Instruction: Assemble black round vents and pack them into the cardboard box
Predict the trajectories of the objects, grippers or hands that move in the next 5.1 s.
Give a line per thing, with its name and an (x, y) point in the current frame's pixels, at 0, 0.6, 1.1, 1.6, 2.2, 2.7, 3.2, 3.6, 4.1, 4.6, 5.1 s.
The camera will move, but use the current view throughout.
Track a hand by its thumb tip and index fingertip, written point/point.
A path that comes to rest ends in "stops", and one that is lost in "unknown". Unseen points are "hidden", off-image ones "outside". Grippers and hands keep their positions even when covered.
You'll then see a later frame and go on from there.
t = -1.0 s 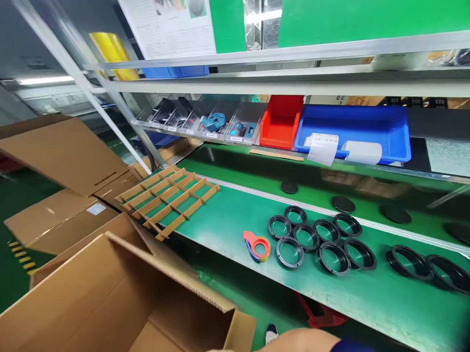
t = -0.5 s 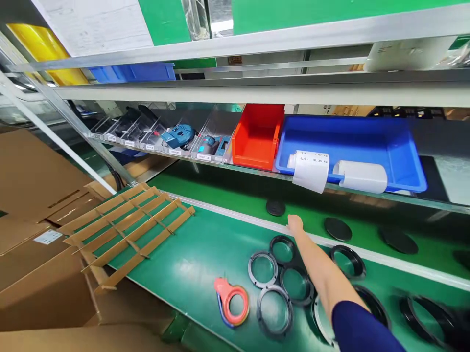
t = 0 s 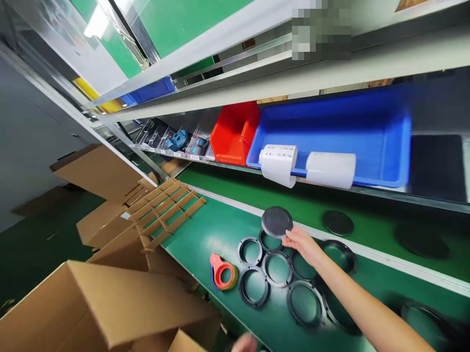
black round louvered vent: (277, 222) outside outside (351, 351) (339, 296) (357, 318) (367, 319) stops
black round louvered vent: (338, 223) (338, 223) (338, 223) (338, 223) (338, 223) (338, 223) (323, 210) (367, 294) outside outside outside
right hand: (282, 226)/(290, 234) outside outside outside (336, 317)/(341, 275) (346, 305)/(344, 276) (329, 204)/(331, 210) (410, 307)/(404, 316) outside outside outside/(373, 348)

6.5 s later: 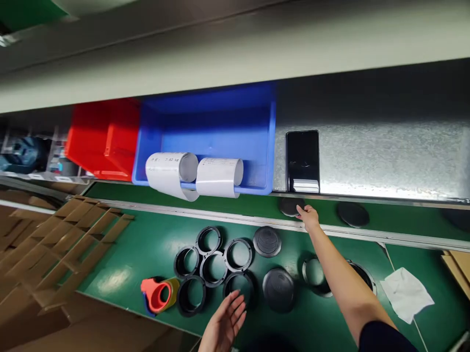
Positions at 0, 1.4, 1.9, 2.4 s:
black round louvered vent: (292, 206) outside outside (232, 314)
left hand: (232, 298)/(236, 291) outside outside/(234, 342) outside
right hand: (295, 199)/(302, 209) outside outside/(221, 329) (224, 322)/(225, 290)

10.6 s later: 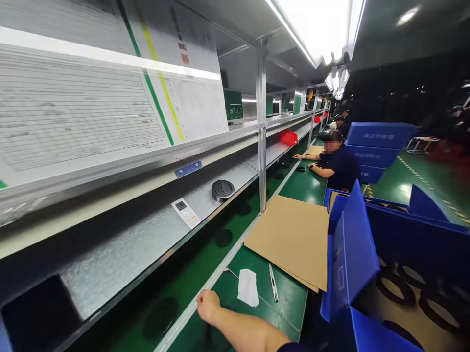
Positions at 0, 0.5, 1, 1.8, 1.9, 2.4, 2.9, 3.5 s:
black round louvered vent: (160, 319) (168, 296) (164, 311) outside outside hidden hidden outside
right hand: (194, 304)/(191, 306) (196, 259)/(198, 255) (165, 305)/(171, 312) outside outside outside unknown

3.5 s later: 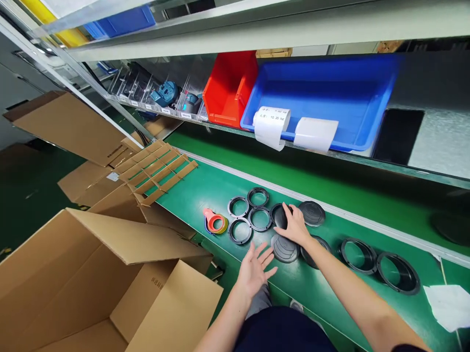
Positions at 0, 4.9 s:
cardboard divider grid: (156, 170) outside
right hand: (276, 230)/(282, 206) (111, 305)/(111, 306)

